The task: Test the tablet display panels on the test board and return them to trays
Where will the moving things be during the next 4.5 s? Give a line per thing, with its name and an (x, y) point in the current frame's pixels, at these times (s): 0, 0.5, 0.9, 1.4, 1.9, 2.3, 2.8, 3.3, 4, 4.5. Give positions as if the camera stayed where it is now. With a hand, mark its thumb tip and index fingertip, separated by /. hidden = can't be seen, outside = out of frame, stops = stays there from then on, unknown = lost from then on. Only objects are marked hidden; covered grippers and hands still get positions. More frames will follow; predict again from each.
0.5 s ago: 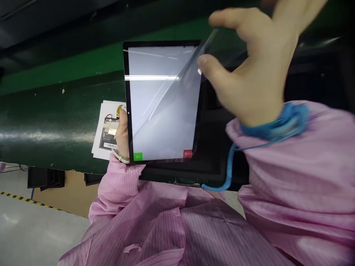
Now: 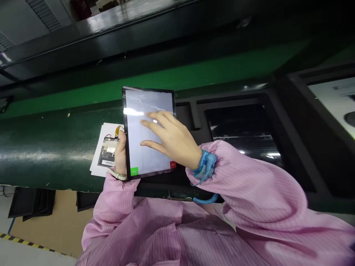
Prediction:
tablet display panel: (150, 133) (152, 137) (169, 133) (173, 134) (189, 140) (171, 138) (164, 143) (164, 143) (169, 141) (168, 145)
left hand: (123, 126)/(139, 122) (140, 126)/(146, 122) (151, 141)/(160, 129) (122, 169)/(124, 158) (120, 165)/(118, 152) (130, 141)/(132, 144) (133, 139)/(131, 147) (132, 141)/(134, 147) (153, 161)/(157, 140) (149, 155)/(149, 136)
right hand: (139, 144)/(137, 125) (163, 107)/(163, 94) (158, 96)/(160, 90) (167, 97)/(165, 90) (194, 102)/(189, 103) (186, 112)/(179, 107) (138, 143)/(139, 145) (134, 143)/(139, 148) (156, 114)/(163, 113) (163, 105)/(166, 111)

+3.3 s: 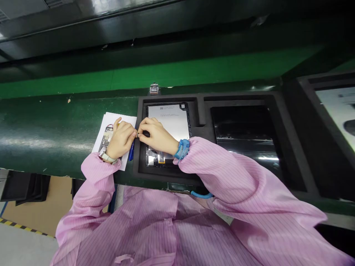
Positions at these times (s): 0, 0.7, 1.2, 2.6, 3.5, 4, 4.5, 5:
tablet display panel: (168, 136) (172, 135) (170, 138) (125, 51) (100, 66) stops
tablet display panel: (245, 139) (245, 139) (245, 139) (246, 137) outside (185, 136) (167, 139) (169, 141)
blue pen: (132, 150) (132, 150) (132, 150) (132, 150) (132, 150) (134, 141) (127, 141) (193, 183)
left hand: (135, 132)/(135, 138) (154, 153)/(160, 132) (149, 148)/(152, 128) (123, 31)/(120, 32) (153, 153)/(160, 146) (127, 159)/(128, 156) (121, 151)/(119, 150) (175, 196)/(176, 204)
right hand: (136, 134)/(141, 139) (161, 107)/(167, 106) (169, 98)/(171, 104) (217, 146)/(232, 132) outside (214, 144)/(202, 140) (191, 149)/(189, 138) (178, 171)/(175, 190)

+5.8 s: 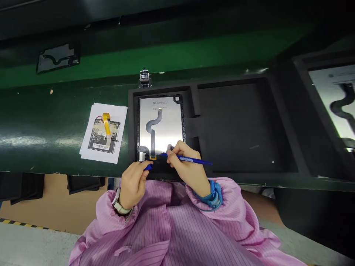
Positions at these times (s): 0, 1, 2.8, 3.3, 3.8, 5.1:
blue pen: (186, 159) (191, 179) (124, 138) stops
orange flex cable: (106, 123) (106, 123) (101, 96) (112, 108) (128, 125) hidden
left hand: (146, 170)/(153, 164) (157, 192)/(163, 183) (105, 102)/(109, 104) (114, 113)/(117, 117) (129, 122)/(129, 130) (137, 128)/(132, 134)
right hand: (168, 152)/(177, 159) (165, 171)/(162, 176) (146, 118)/(147, 100) (141, 116)/(141, 129) (136, 130)/(140, 136) (136, 131)/(140, 135)

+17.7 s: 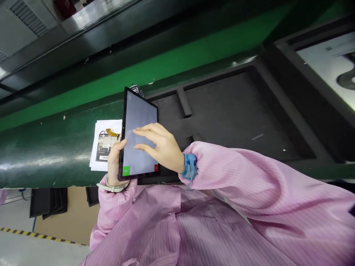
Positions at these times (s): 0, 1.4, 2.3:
tablet display panel: hidden (177, 136) (161, 138)
right hand: (135, 142)/(133, 132) (175, 101)/(169, 85) (132, 143)/(134, 147)

